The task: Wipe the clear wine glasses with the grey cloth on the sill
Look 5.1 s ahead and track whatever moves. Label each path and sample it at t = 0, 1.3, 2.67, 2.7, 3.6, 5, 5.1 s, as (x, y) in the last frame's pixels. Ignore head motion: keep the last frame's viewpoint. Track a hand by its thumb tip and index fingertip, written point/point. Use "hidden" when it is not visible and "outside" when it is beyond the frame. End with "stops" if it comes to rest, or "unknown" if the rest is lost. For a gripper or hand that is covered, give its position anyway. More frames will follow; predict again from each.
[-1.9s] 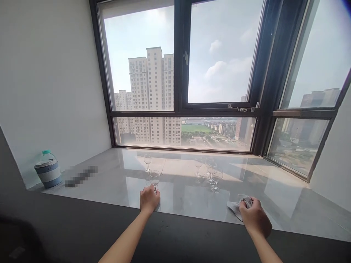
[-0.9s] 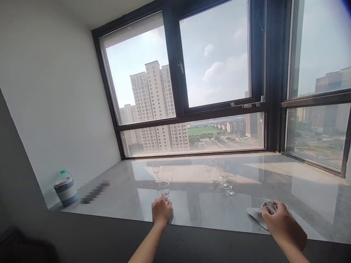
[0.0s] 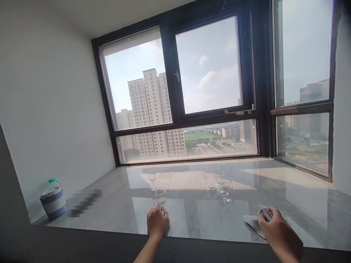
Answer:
grey cloth: (258, 220) (257, 220) (258, 221) (258, 221) (260, 222) (210, 211) (193, 195)
left hand: (164, 210)/(163, 212) (164, 209)/(163, 211) (164, 210)/(163, 211) (164, 210)/(163, 211) (165, 210)/(163, 211) (171, 213)/(170, 214) (171, 213)/(170, 215)
right hand: (263, 211)/(266, 209) (264, 211)/(267, 209) (264, 212)/(267, 209) (264, 212)/(267, 209) (264, 212)/(268, 210) (213, 200)/(216, 194) (195, 189)/(197, 182)

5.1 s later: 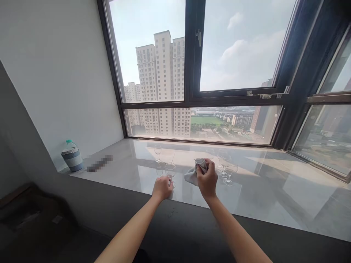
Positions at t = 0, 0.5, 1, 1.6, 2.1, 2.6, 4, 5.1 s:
grey cloth: (196, 171) (166, 162) (166, 160) (166, 162) (167, 163) (166, 170) (166, 183) (211, 193)
clear wine glass: (170, 169) (168, 171) (168, 173) hidden hidden (167, 174) (157, 169) (160, 169)
left hand: (172, 182)/(171, 183) (170, 182)/(169, 184) (170, 182)/(169, 184) (170, 182)/(171, 181) (170, 183)/(171, 180) (169, 182)/(169, 184) (163, 176)/(164, 179) (164, 177)/(165, 180)
right hand: (199, 165)/(203, 160) (169, 160)/(169, 149) (164, 162)/(166, 153) (160, 166)/(164, 154) (160, 168)/(163, 156) (166, 167)/(165, 155) (172, 178)/(169, 173) (219, 191)/(217, 180)

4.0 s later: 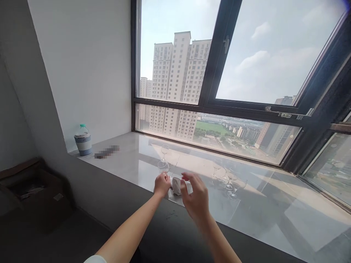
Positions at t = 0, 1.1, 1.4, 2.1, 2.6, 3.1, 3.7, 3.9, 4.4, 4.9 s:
grey cloth: (177, 186) (214, 203) (257, 216) (273, 225) (274, 227) (272, 225) (273, 223) (273, 224) (269, 222) (269, 223)
clear wine glass: (164, 168) (167, 169) (167, 168) (169, 168) (171, 166) (197, 171) (219, 170) (219, 174) stops
left hand: (168, 176)/(168, 179) (169, 177)/(169, 180) (169, 177)/(169, 180) (169, 177)/(169, 181) (171, 177)/(169, 181) (197, 182)/(193, 184) (220, 180)/(214, 180) (217, 180)/(207, 173) (171, 163)/(166, 161) (171, 160)/(167, 159)
right hand: (183, 182)/(180, 176) (224, 203)/(222, 191) (271, 215)/(274, 205) (249, 211)/(260, 201) (250, 211)/(258, 201) (250, 211)/(257, 201) (252, 211)/(258, 203) stops

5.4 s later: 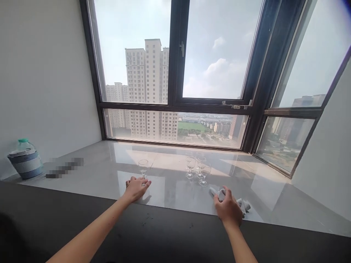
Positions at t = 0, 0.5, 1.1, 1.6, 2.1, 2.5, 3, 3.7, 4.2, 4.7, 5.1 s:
clear wine glass: (143, 167) (145, 172) (145, 175) stops
left hand: (150, 181)/(149, 182) (153, 192)/(149, 190) (154, 194)/(150, 191) (154, 193)/(150, 192) (153, 193)/(150, 192) (153, 194)/(150, 191) (153, 192)/(149, 192) (151, 194)/(149, 193) stops

